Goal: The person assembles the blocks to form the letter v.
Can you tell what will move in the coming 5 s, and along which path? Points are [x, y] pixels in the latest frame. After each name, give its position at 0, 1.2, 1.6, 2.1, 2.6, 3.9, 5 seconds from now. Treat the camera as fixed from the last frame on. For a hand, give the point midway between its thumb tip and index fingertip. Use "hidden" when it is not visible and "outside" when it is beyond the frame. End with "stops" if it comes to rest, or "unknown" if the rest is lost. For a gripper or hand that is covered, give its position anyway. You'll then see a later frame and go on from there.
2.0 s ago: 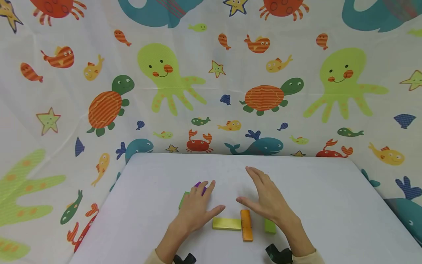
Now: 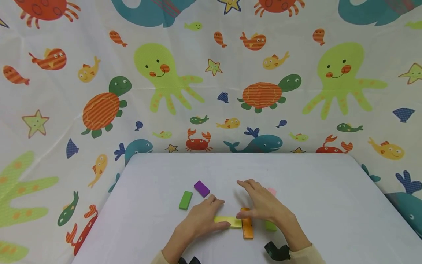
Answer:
left hand: [224, 215] [223, 225] [223, 226] [223, 226] [223, 226] [222, 223] [220, 218]
right hand: [233, 200] [235, 217] [236, 219] [237, 219] [238, 219] [238, 217] [238, 213]

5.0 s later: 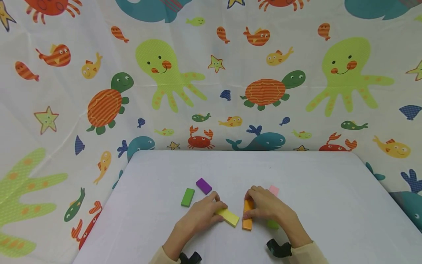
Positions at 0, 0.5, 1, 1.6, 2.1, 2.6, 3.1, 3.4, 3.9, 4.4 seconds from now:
long yellow block: [228, 216] [226, 214] [226, 214] [226, 213] [225, 212] [224, 210] stops
left hand: [222, 215] [221, 209] [219, 213] [219, 214] [217, 212] [216, 208] [217, 206] [219, 205] [221, 209] [221, 209]

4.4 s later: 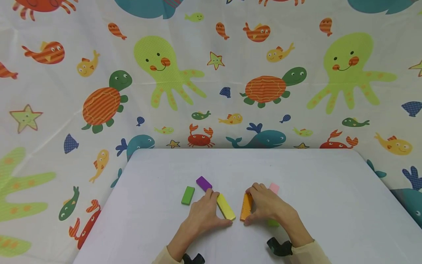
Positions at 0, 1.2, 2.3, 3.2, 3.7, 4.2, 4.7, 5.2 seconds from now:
right hand: [241, 209] [240, 209] [239, 210] [241, 202] [246, 194] [253, 191] [259, 189] [264, 190]

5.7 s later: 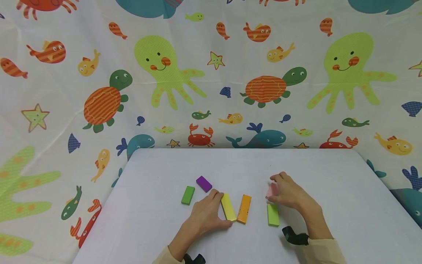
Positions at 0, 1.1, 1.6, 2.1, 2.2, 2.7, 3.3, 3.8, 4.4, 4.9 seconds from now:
pink block: [272, 191] [272, 191] [269, 190] [266, 189] [265, 189] [262, 188] [256, 187] [252, 187] [249, 187] [249, 187]
right hand: [266, 191] [270, 195] [268, 194] [263, 192] [262, 192] [260, 191] [254, 189] [252, 189] [248, 189] [247, 190]

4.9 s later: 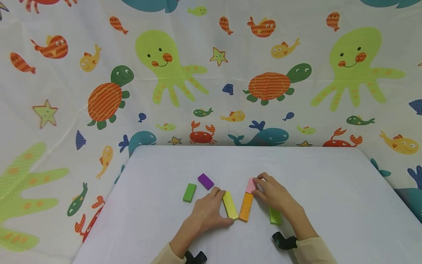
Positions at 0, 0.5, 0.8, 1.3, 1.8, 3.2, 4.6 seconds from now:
right hand: [250, 188] [249, 188] [249, 188] [250, 188] [252, 186] [257, 200] [267, 212]

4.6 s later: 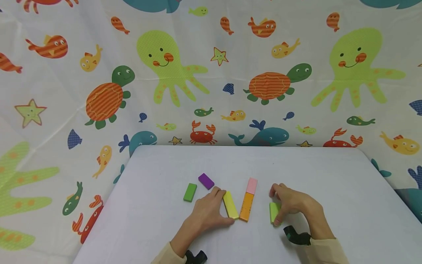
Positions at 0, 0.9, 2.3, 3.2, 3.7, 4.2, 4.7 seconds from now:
lime green block: [274, 212] [273, 199] [273, 191] [273, 186] [271, 183] [269, 180] [268, 177]
right hand: [269, 210] [268, 202] [267, 193] [269, 187] [269, 184] [268, 182] [267, 179]

